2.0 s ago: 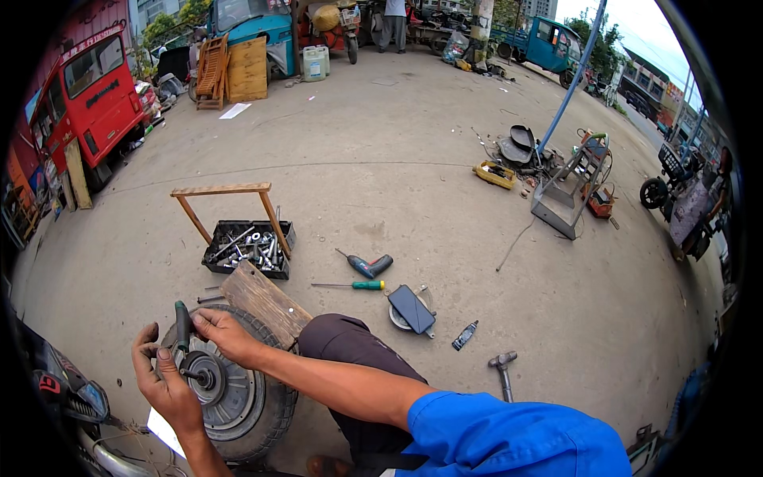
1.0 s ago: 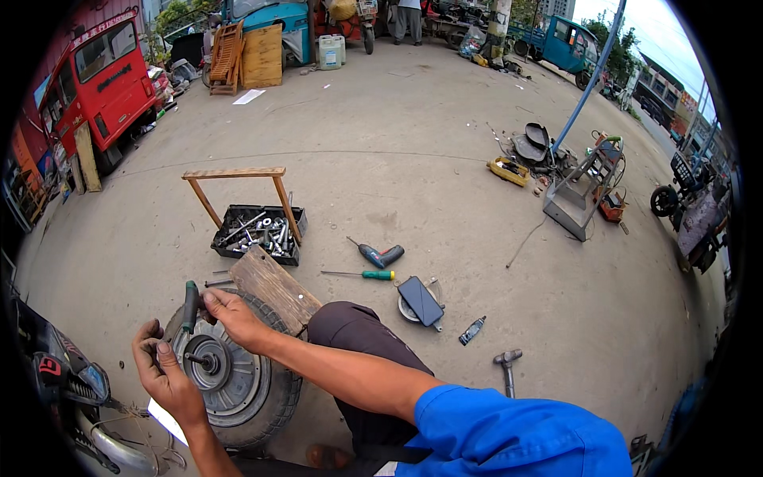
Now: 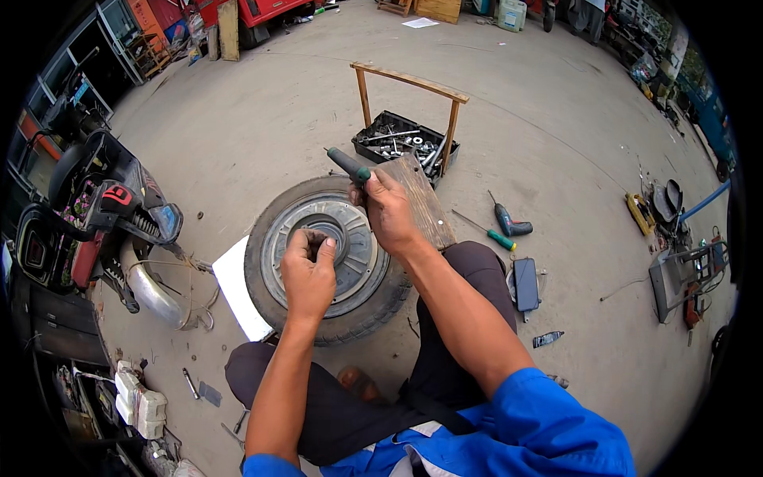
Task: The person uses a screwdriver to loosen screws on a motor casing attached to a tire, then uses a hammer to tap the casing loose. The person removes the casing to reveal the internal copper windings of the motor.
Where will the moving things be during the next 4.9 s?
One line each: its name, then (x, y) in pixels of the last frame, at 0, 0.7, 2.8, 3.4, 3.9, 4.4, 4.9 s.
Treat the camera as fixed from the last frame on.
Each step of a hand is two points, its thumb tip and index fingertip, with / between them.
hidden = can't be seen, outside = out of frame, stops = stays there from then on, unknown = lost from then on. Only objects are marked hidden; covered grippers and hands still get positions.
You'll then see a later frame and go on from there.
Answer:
green T-handle screwdriver: (353, 168) (347, 168) (403, 145) (418, 143) (428, 139) (484, 123) (510, 175)
left hand: (330, 238)/(328, 241) (365, 234)/(362, 226) (368, 230)/(368, 228) (276, 220)/(270, 222) (225, 371)/(225, 374) (284, 397)/(283, 404) (310, 397)/(306, 399)
right hand: (371, 170)/(353, 182) (364, 170)/(350, 173) (403, 149)/(382, 151) (418, 145)/(397, 150) (430, 144)/(415, 145) (483, 127)/(471, 126) (516, 168)/(515, 181)

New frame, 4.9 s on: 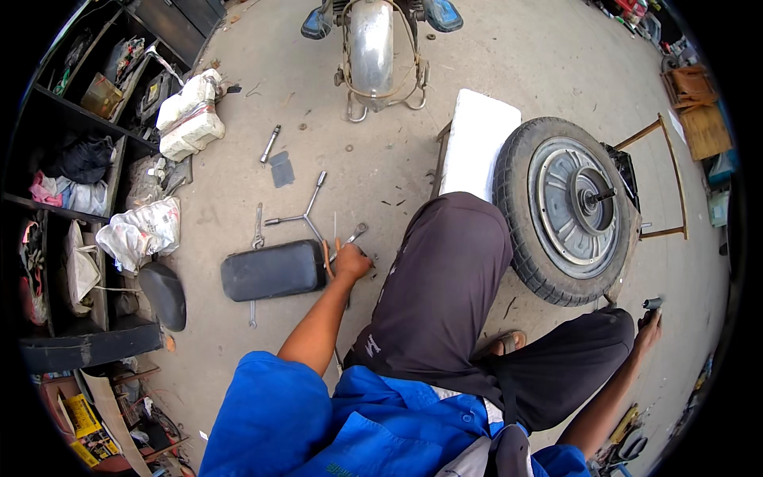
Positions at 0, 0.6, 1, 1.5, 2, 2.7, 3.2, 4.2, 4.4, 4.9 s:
green T-handle screwdriver: (652, 305) (618, 306) hidden hidden hidden hidden hidden hidden hidden hidden
steel ball-peen hammer: (511, 449) (511, 449) (511, 449) (511, 449) (511, 449) (511, 449) (511, 449) (496, 445) (491, 447) (484, 448)
left hand: (365, 261)/(359, 259) (364, 250)/(360, 250) (386, 143)/(378, 147) (506, 102)/(506, 86) (559, 154)/(544, 124) (560, 231)/(576, 152) (558, 236)/(580, 155) (574, 232)/(585, 159) (575, 232)/(586, 162) (575, 232)/(588, 167)
right hand: (659, 307)/(649, 312) (576, 346)/(573, 349) (543, 363)/(544, 362) (510, 381)/(512, 382) (505, 392)/(509, 392) (515, 380)/(516, 381) (512, 386)/(512, 388) (506, 428)/(506, 429) (498, 431)/(499, 433) (481, 424)/(480, 432)

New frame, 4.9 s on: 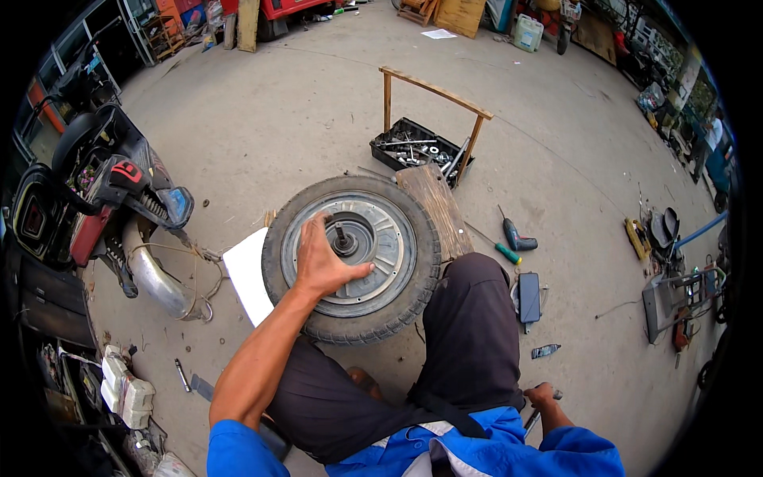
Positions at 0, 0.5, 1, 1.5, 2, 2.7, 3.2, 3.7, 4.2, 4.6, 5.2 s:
steel ball-peen hammer: (539, 409) (538, 409) (537, 409) (537, 411) (539, 409) (540, 408) (538, 410) (537, 408) (542, 409) (540, 403) (545, 335)
left hand: (367, 266)/(329, 214) (366, 267)/(328, 217) (361, 270)/(317, 210) (316, 241)/(300, 220) (319, 237)/(299, 223) (319, 237)/(314, 214) (320, 232)/(319, 215) (348, 270)/(324, 209) (361, 280)/(323, 209) (355, 276)/(321, 212) (355, 274)/(322, 213)
right hand: (524, 394)/(531, 398) (523, 393)/(528, 398) (524, 396)/(531, 398) (530, 398)/(536, 397) (531, 396)/(538, 397) (540, 401)/(548, 396) (536, 409)/(539, 409) (535, 410)/(540, 409) (539, 403)/(539, 405) (531, 396)/(529, 401) (518, 331)/(518, 334)

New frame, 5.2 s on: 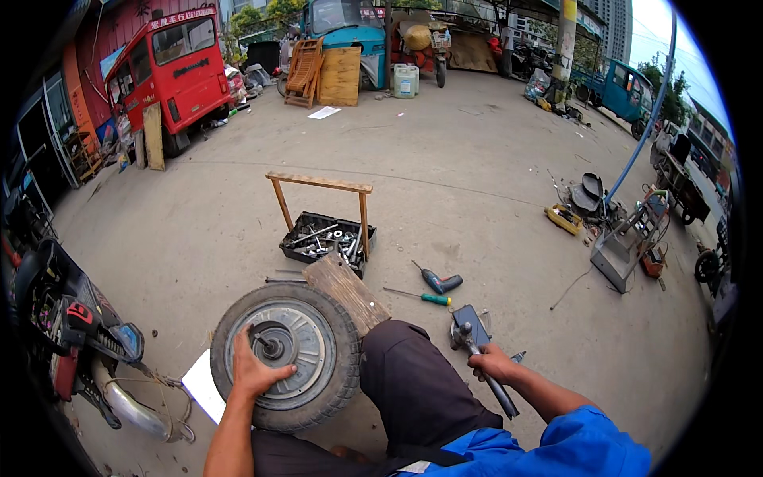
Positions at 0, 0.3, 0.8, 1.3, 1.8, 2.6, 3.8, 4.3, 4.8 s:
steel ball-peen hammer: (480, 361) (481, 374) (482, 384) (510, 411) (505, 398) (484, 360) (463, 335) (451, 333) (499, 339)
right hand: (468, 362)/(471, 365) (466, 373)/(469, 376) (466, 379)/(470, 383) (479, 392)/(482, 397) (478, 381)/(479, 385) (471, 360)/(472, 358) (455, 342)/(456, 339) (442, 341)/(445, 338) (485, 342)/(486, 336)

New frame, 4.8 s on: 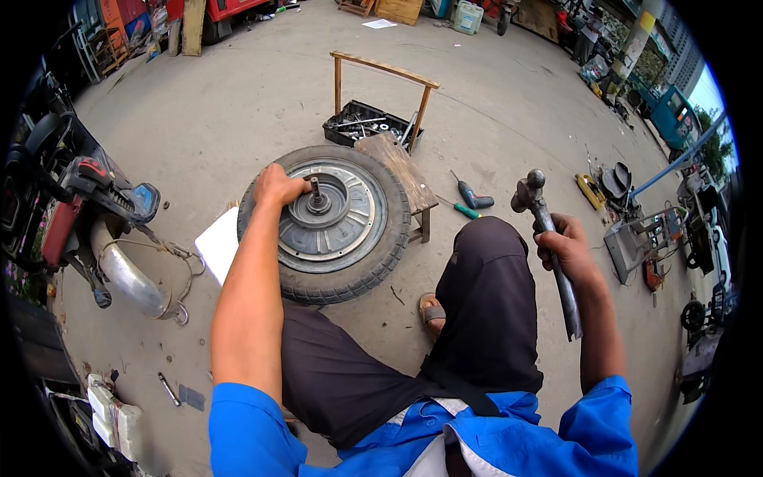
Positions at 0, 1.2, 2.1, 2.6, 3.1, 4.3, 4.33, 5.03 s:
steel ball-peen hammer: (550, 238) (500, 226) (424, 193) (362, 175) (368, 170) (363, 168) (362, 183) (368, 177)
right hand: (538, 237)/(537, 234) (489, 231)/(490, 227) (408, 193)/(414, 205) (341, 166)/(361, 189) (346, 164)/(362, 185) (343, 164)/(362, 185) (340, 171)/(360, 191) (348, 164)/(365, 188)

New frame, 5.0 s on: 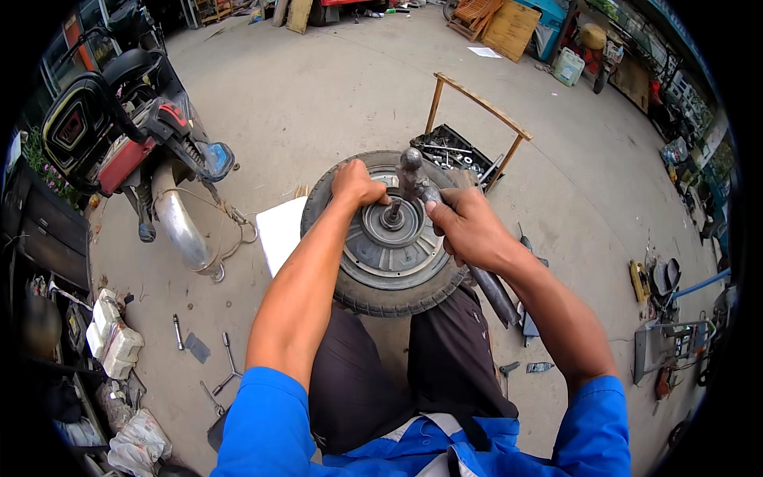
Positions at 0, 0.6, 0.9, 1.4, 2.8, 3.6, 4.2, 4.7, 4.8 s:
steel ball-peen hammer: (444, 218) (441, 211) (444, 210) (439, 221) (449, 212) (457, 202) (454, 204) (448, 219) (454, 204)
right hand: (429, 201)/(438, 227) (425, 197)/(439, 220) (431, 197)/(440, 220) (425, 209)/(437, 231) (432, 203)/(443, 224) (443, 191)/(449, 209) (440, 196)/(447, 217) (433, 207)/(445, 222) (441, 200)/(449, 217)

